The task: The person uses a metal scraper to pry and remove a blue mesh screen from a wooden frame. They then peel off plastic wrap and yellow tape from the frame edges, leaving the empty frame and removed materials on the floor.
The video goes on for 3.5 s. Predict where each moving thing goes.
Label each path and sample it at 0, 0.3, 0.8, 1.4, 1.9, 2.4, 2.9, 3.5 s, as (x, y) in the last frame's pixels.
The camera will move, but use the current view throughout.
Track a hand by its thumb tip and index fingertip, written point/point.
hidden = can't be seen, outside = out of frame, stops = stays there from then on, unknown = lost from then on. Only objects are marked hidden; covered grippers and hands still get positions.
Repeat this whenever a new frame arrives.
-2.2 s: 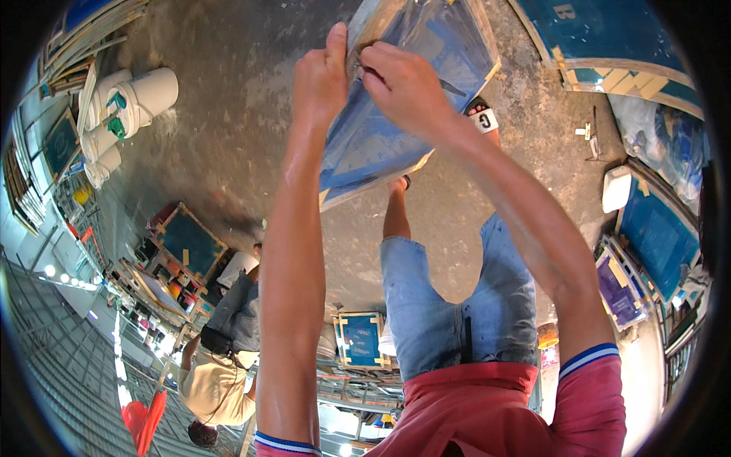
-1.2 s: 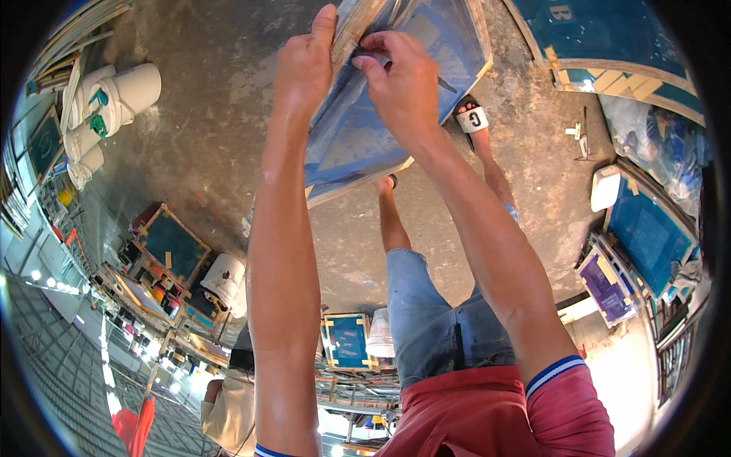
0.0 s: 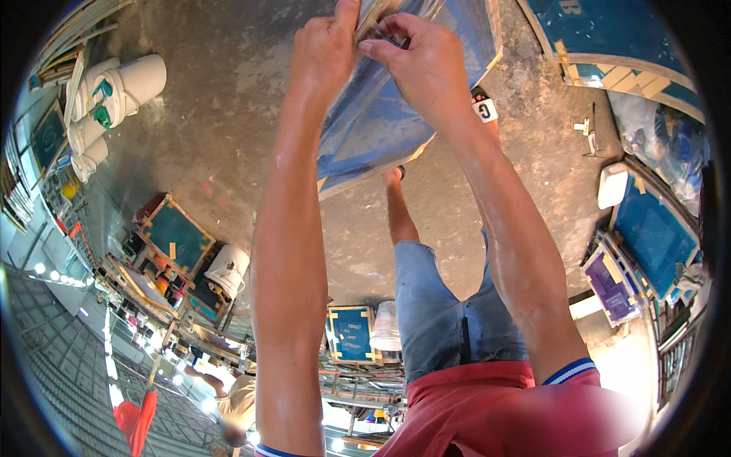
wooden screen frame: (388, 80) (389, 75) (391, 73) (379, 78) (379, 89) (395, 66) (397, 72) (401, 76)
blue mesh screen: (394, 94) (396, 92) (395, 91) (388, 98) (389, 107) (406, 84) (407, 94) (410, 95)
left hand: outside/(352, 41) outside/(347, 43) outside/(333, 28) outside/(344, 33) (345, 24)/(346, 68) (344, 11)/(354, 49) (350, 18)/(354, 58) (371, 22)/(353, 62)
right hand: (372, 48)/(383, 37) (384, 43)/(388, 34) (375, 78)/(373, 64) (362, 41)/(374, 13) (375, 46)/(380, 37) (378, 161)/(379, 142) (381, 56)/(395, 41) (367, 80)/(381, 88)

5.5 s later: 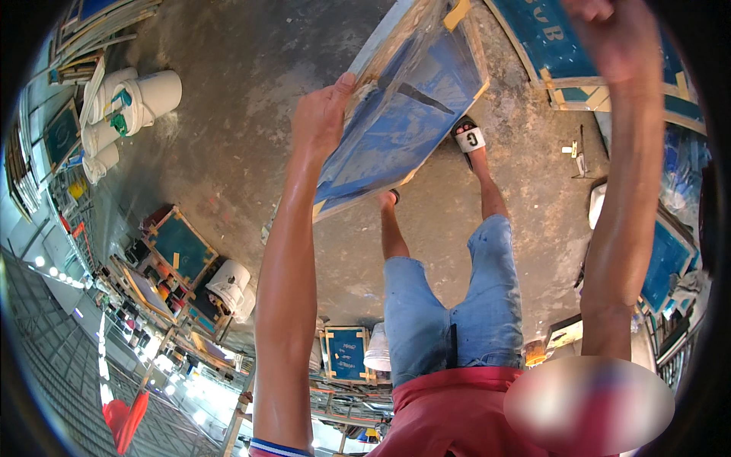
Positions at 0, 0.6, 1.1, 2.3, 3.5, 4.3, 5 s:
wooden screen frame: (388, 103) (399, 110) (398, 122) (405, 120) (424, 176) (415, 180) (403, 185)
blue mesh screen: (397, 118) (410, 120) (407, 130) (418, 130) (441, 183) (440, 191) (427, 197)
left hand: (351, 74)/(341, 112) (356, 88)/(362, 123) (371, 93)/(370, 125) (360, 92)/(368, 116) (421, 124)/(407, 122) (420, 113)/(404, 119) (401, 110)/(384, 120)

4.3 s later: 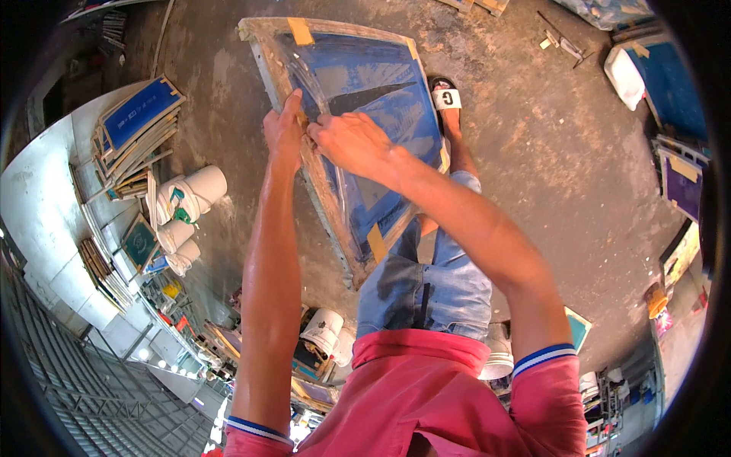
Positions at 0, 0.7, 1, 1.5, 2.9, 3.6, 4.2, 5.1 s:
wooden screen frame: (345, 139) (337, 148) (326, 147) (309, 130) (314, 140) (317, 146) (313, 158) (311, 169)
blue mesh screen: (368, 135) (356, 145) (343, 139) (324, 125) (329, 138) (331, 142) (324, 156) (323, 171)
left hand: (299, 91)/(304, 103) (288, 98)/(296, 113) (273, 107)/(286, 117) (276, 117)/(287, 133) (285, 144)/(287, 157) (258, 162)/(287, 154) (270, 153)/(302, 156) (272, 186)/(305, 186)
right hand: (324, 139)/(325, 132) (314, 140)/(320, 134) (299, 151)/(303, 146) (306, 167)/(312, 166) (321, 192)/(308, 185) (310, 193)/(305, 186) (312, 182)/(319, 177) (314, 197)/(306, 191)

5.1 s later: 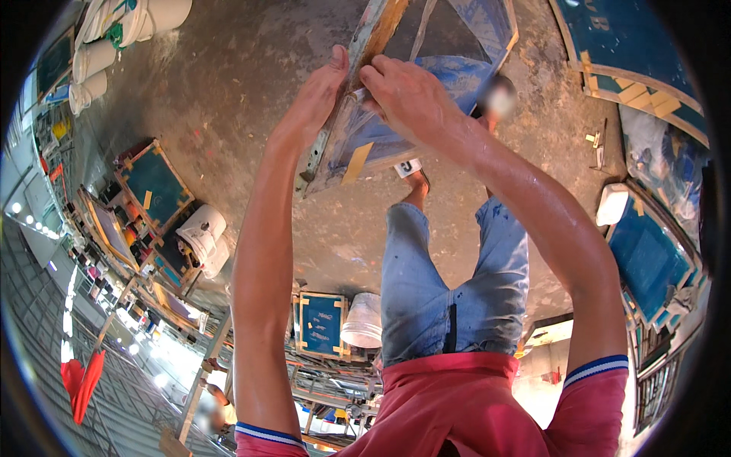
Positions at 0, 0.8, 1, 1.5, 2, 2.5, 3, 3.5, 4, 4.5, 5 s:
wooden screen frame: (405, 69) (390, 65) (399, 67) (380, 61) (380, 76) (362, 84) (351, 74) (305, 51) (451, 19) (409, 24) (390, 19)
blue mesh screen: (423, 86) (405, 85) (414, 91) (398, 84) (396, 94) (383, 91) (373, 81) (330, 75) (455, 38) (413, 44) (399, 33)
left hand: (336, 45)/(360, 76) (345, 46)/(361, 70) (349, 46)/(349, 75) (323, 58)/(347, 84) (317, 73)/(324, 104) (297, 126)/(308, 141) (294, 134)/(284, 119) outside outside (429, 11)/(398, 6) outside
right hand: (373, 101)/(372, 87) (379, 99)/(381, 95) (383, 142)/(378, 136) (357, 120)/(349, 105) (364, 133)/(364, 133) (343, 130)/(337, 116) (323, 97)/(306, 86) outside outside (463, 15)/(461, 19) outside/(453, 6)

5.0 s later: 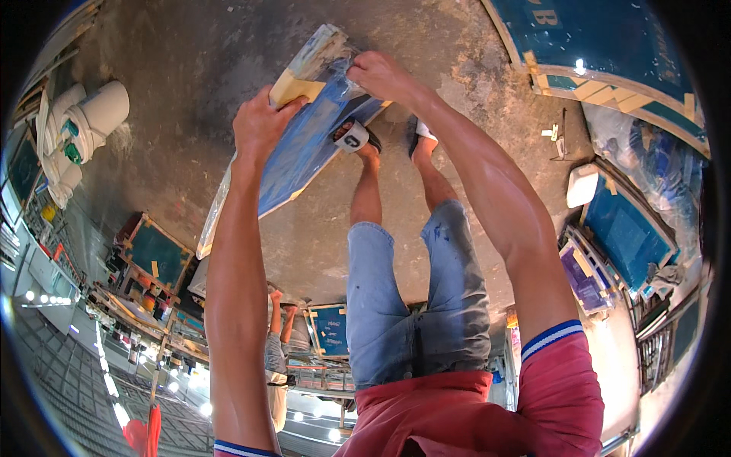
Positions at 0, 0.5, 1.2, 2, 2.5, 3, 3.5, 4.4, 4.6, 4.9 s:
wooden screen frame: (291, 131) (290, 122) (285, 125) (285, 120) (283, 119) (277, 122) (281, 122) (271, 120) (276, 119) (279, 124)
blue mesh screen: (303, 146) (297, 137) (294, 139) (297, 134) (295, 132) (290, 133) (292, 133) (279, 138) (287, 136) (291, 134)
left hand: (304, 100)/(281, 93) (295, 94)/(276, 86) (300, 90)/(281, 81) (297, 89)/(276, 83) (301, 85)/(282, 79) (294, 87)/(275, 84) (303, 87)/(279, 80) (284, 86)/(269, 78) (302, 91)/(278, 78) (305, 94)/(280, 76)
right hand: (349, 79)/(355, 81) (331, 70)/(343, 62) (327, 40)/(339, 44) (315, 35)/(334, 33) (329, 33)/(343, 31) (308, 48)/(328, 46) (311, 33)/(342, 41) (354, 118)/(349, 109) (326, 102)/(345, 93) (319, 43)/(346, 27)

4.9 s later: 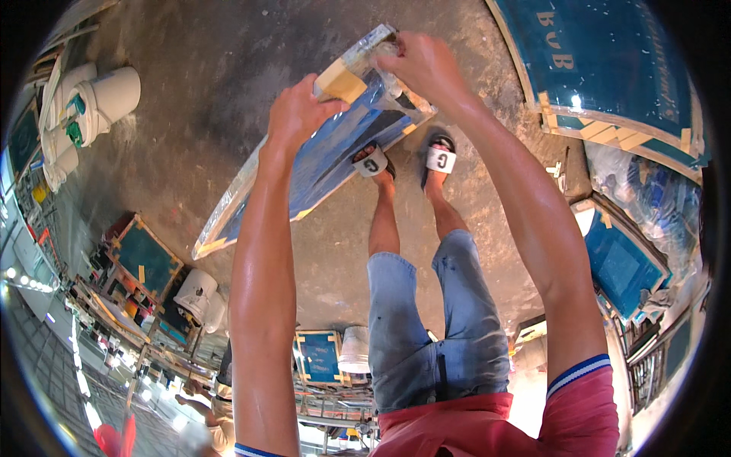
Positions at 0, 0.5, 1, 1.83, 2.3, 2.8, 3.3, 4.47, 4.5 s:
wooden screen frame: (314, 137) (307, 147) (303, 159) (304, 155) (307, 165) (301, 178) (291, 163) (275, 150) (276, 150)
blue mesh screen: (328, 149) (318, 158) (314, 163) (310, 164) (319, 165) (313, 177) (299, 167) (304, 179) (304, 178)
left hand: (348, 110)/(320, 88) (290, 157)/(270, 152) (308, 142)/(280, 140) (301, 155)/(277, 156) (310, 164)/(285, 171) (308, 172)/(285, 177) (293, 163)/(269, 165) (252, 132)/(250, 136) (251, 135)/(248, 138)
right hand: (375, 60)/(399, 51) (380, 64)/(387, 62) (398, 47)/(420, 46) (352, 140)/(368, 142) (353, 86)/(384, 65) (344, 142)/(350, 135) (359, 148)/(374, 146) (336, 230)/(343, 224) (336, 224)/(346, 216)

